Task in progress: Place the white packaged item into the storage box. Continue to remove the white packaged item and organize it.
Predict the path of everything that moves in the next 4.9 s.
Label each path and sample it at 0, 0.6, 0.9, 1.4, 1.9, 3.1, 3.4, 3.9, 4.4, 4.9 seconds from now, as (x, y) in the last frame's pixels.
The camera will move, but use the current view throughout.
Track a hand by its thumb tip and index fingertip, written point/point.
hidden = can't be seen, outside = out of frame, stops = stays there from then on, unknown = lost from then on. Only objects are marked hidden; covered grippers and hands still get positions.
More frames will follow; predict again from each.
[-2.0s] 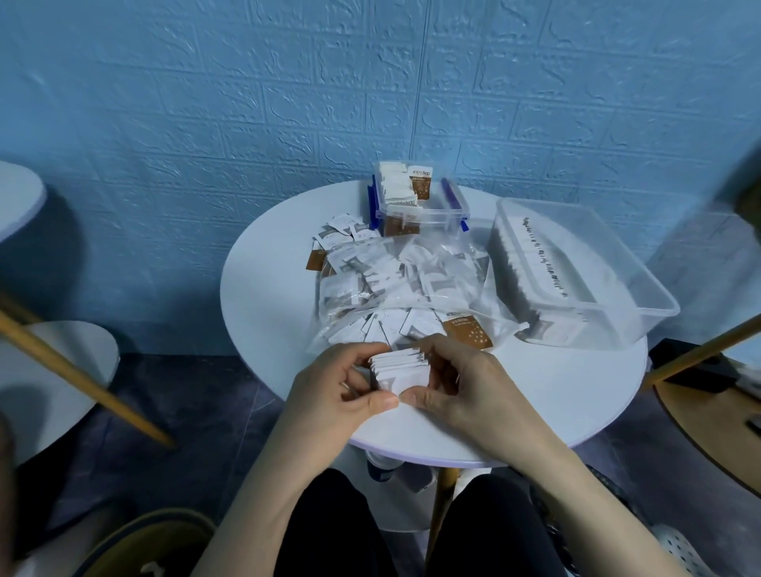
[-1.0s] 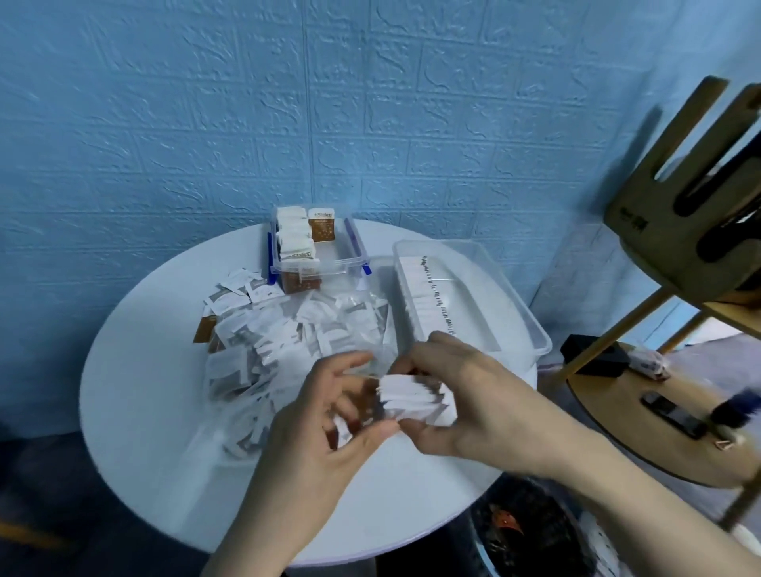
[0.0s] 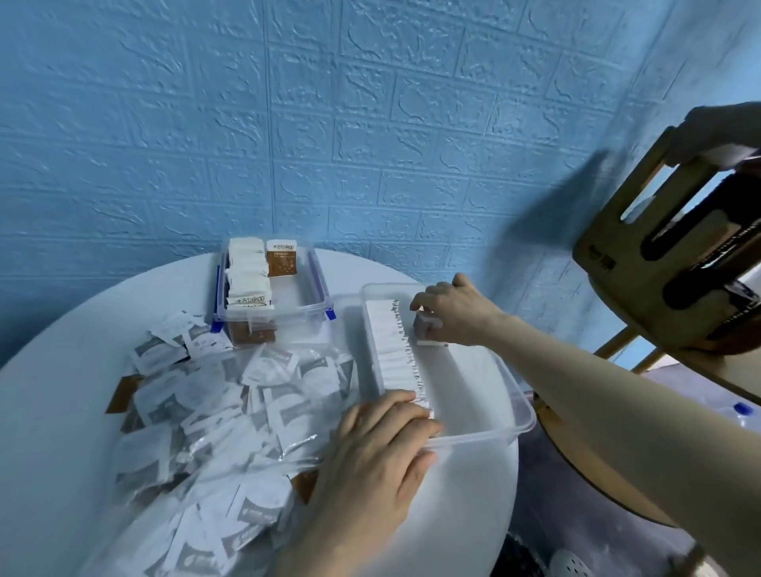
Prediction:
stack of white packets: hidden hidden hidden hidden hidden (222, 520) (212, 560) (153, 552) (166, 568) outside
left hand: (435, 450)/(440, 433) (434, 450)/(441, 433) (436, 452)/(443, 436) (430, 443)/(439, 424) (422, 471)/(431, 445) (234, 564)/(206, 504) (217, 575)/(194, 532) (134, 559)/(129, 565) (120, 559)/(141, 555) outside/(152, 546)
right hand: (423, 316)/(410, 303) (430, 318)/(411, 302) (429, 320)/(409, 306) (427, 314)/(405, 302) (412, 329)/(402, 305) (246, 544)/(251, 462) (224, 527)/(231, 535) (245, 558)/(217, 484) (231, 556)/(232, 566) (233, 558)/(213, 554)

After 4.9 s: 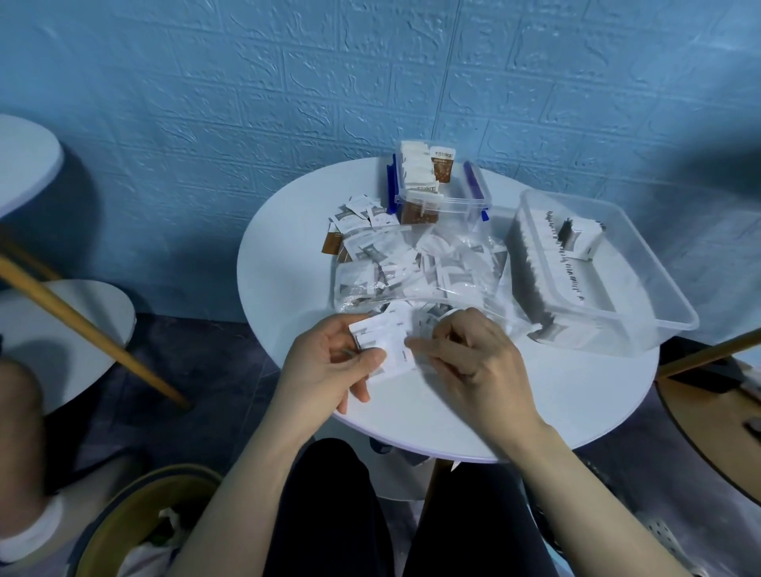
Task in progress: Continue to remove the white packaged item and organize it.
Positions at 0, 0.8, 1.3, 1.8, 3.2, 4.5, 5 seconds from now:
stack of white packets: (383, 343) (359, 323) (370, 327) (388, 350) (392, 365) stops
white packet: hidden (415, 335) (438, 387) (442, 393) hidden hidden hidden
white packet: hidden hidden hidden hidden hidden (452, 348) (452, 367)
left hand: (379, 350)/(376, 321) (351, 325)/(353, 309) (363, 332)/(364, 311) (378, 353)/(388, 330) (391, 368)/(397, 341) (392, 384)/(392, 355) (394, 385)/(393, 348)
right hand: (424, 345)/(413, 336) (424, 338)/(434, 337) (445, 376)/(451, 353) (430, 395)/(448, 378) (450, 336)/(470, 338) (439, 335)/(449, 334) (441, 388)/(452, 340)

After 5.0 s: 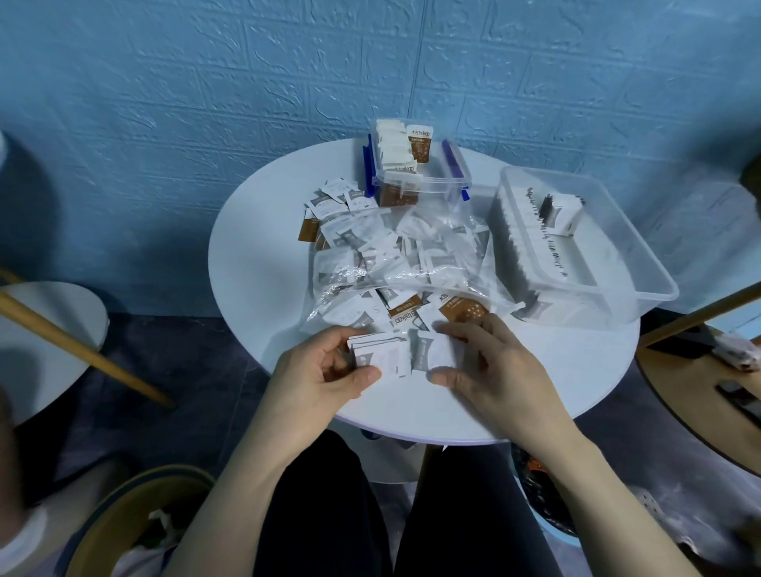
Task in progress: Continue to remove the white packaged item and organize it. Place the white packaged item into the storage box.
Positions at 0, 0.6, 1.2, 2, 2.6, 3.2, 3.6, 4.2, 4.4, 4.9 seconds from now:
stack of white packets: (380, 355) (377, 351) (379, 354) (377, 351) (378, 348) (393, 357) (392, 360) (522, 311) (591, 268) (571, 227)
white packet: (438, 351) (396, 364) hidden hidden hidden hidden hidden hidden hidden hidden
white packet: hidden hidden (412, 328) (435, 320) (404, 373) hidden hidden hidden hidden hidden
left hand: (379, 373)/(376, 336) (394, 382)/(382, 337) (379, 374)/(375, 339) (378, 370)/(373, 336) (382, 384)/(378, 332) (386, 388)/(384, 326) (384, 384)/(388, 345) (508, 329)/(508, 304) (561, 297)/(549, 239) (566, 305)/(565, 277)
right hand: (428, 374)/(437, 324) (396, 366)/(412, 362) (430, 359)/(417, 351) (442, 331)/(441, 305) (412, 379)/(421, 374) (400, 375)/(408, 352) (399, 373)/(410, 359) (513, 331)/(499, 292) (578, 288)/(584, 261) (574, 229)/(569, 218)

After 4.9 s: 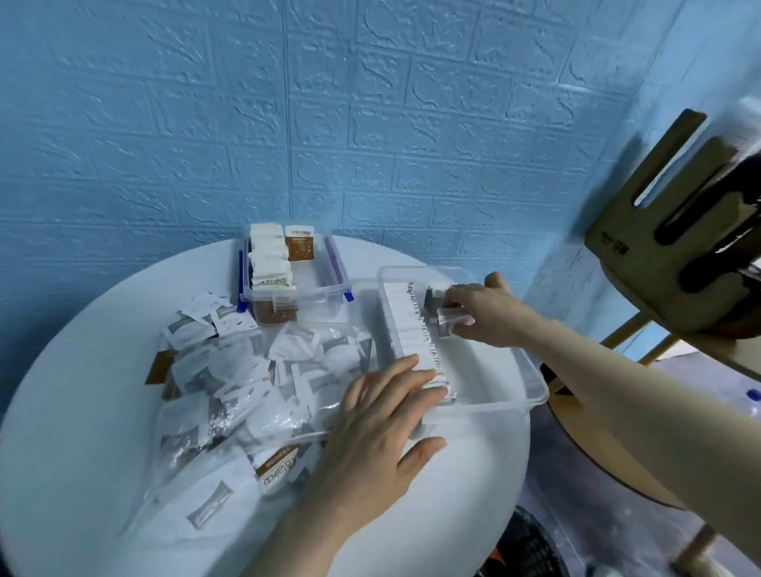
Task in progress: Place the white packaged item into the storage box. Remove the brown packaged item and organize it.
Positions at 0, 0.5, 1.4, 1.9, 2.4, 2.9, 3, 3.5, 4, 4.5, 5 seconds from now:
brown and white packet: (336, 455) (336, 455) (336, 455) (336, 455) (336, 455) (326, 471) (325, 472) (310, 476) (269, 490) (184, 483) (196, 489)
brown and white packet: (277, 465) (277, 465) (277, 465) (277, 465) (277, 465) (277, 465) (277, 465) (277, 465) (272, 478) (267, 491) (270, 484)
left hand: (446, 432)/(443, 394) (442, 432)/(444, 394) (439, 428)/(444, 392) (254, 514)/(269, 488) (241, 509)/(241, 478) (268, 536)/(268, 494) (263, 552)/(267, 515) (256, 513)/(258, 481) (268, 505)/(253, 498) (169, 478)/(159, 493) (176, 486)/(171, 489)
right hand: (454, 321)/(449, 310) (445, 308)/(425, 296) (445, 311)/(424, 309) (453, 313)/(438, 293) (335, 470)/(329, 441) (304, 499)/(324, 441) (303, 500)/(322, 443) (322, 507)/(333, 461) (282, 501)/(281, 486) (274, 502)/(273, 480) (285, 505)/(291, 502)

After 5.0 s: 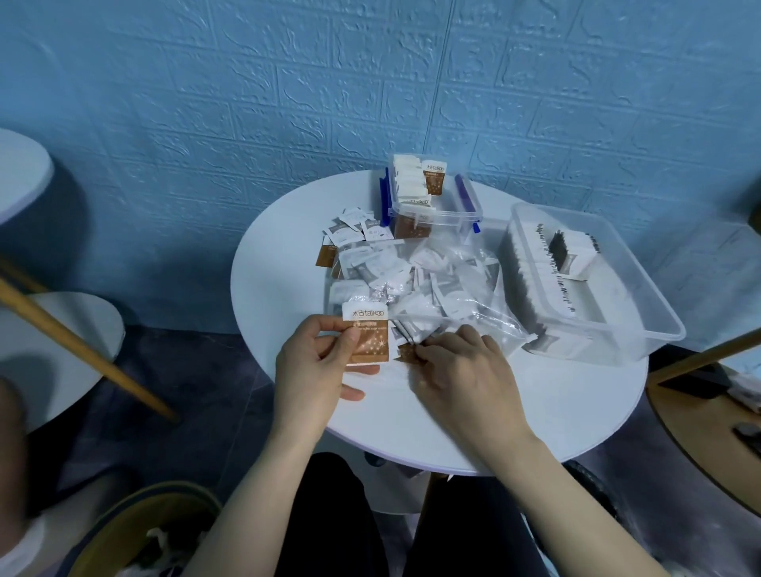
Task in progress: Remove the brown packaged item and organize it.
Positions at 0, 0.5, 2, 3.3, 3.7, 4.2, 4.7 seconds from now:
brown and white packet: (366, 333) (380, 352) (345, 322) (358, 313) (349, 309) stops
brown and white packet: (408, 353) (427, 384) hidden hidden hidden hidden hidden
left hand: (352, 329)/(350, 328) (363, 341)/(365, 344) (337, 318)/(340, 315) (350, 308)/(341, 303) stops
right hand: (422, 367)/(425, 367) (469, 390)/(454, 369) (408, 360)/(416, 313) (391, 341)/(385, 315) (362, 320)/(358, 283) (415, 354)/(402, 339) (361, 339)/(370, 277)

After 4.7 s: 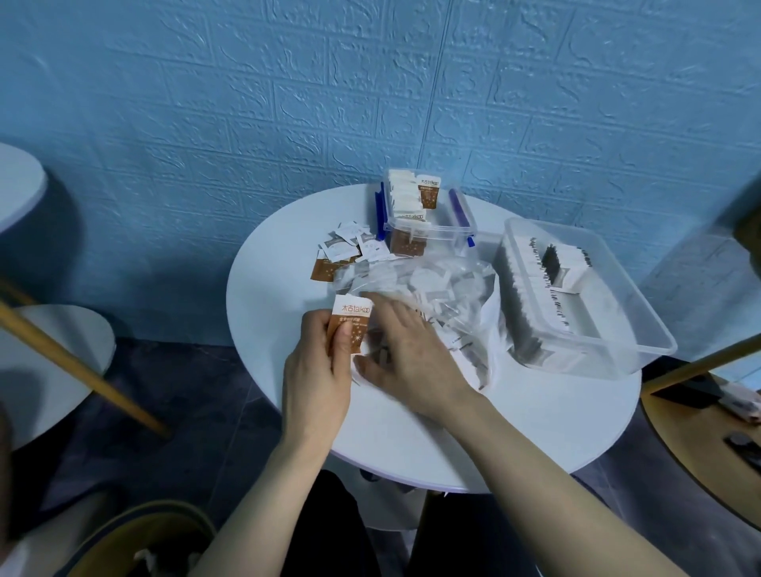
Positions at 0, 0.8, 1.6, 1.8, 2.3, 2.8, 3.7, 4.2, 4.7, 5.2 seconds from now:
brown and white packet: (350, 324) (353, 326) (346, 325) (339, 324) (339, 336) (323, 342) (344, 364) stops
brown and white packet: hidden hidden hidden (370, 360) (375, 362) (395, 352) hidden hidden hidden hidden
left hand: (347, 321)/(337, 321) (352, 324)/(341, 326) (346, 322)/(335, 322) (337, 320)/(328, 317) (333, 330)/(329, 335) (314, 331)/(311, 331) (346, 358)/(349, 353) (344, 354)/(345, 345) (344, 351)/(344, 344) (348, 352)/(350, 348)
right hand: (357, 355)/(366, 293) (379, 374)/(373, 328) (385, 356)/(361, 335) (404, 377)/(377, 366) (368, 387)/(373, 333) (423, 355)/(411, 342) (370, 370)/(396, 340) (366, 363)/(377, 326) (370, 363)/(379, 337) (395, 359)/(408, 357)

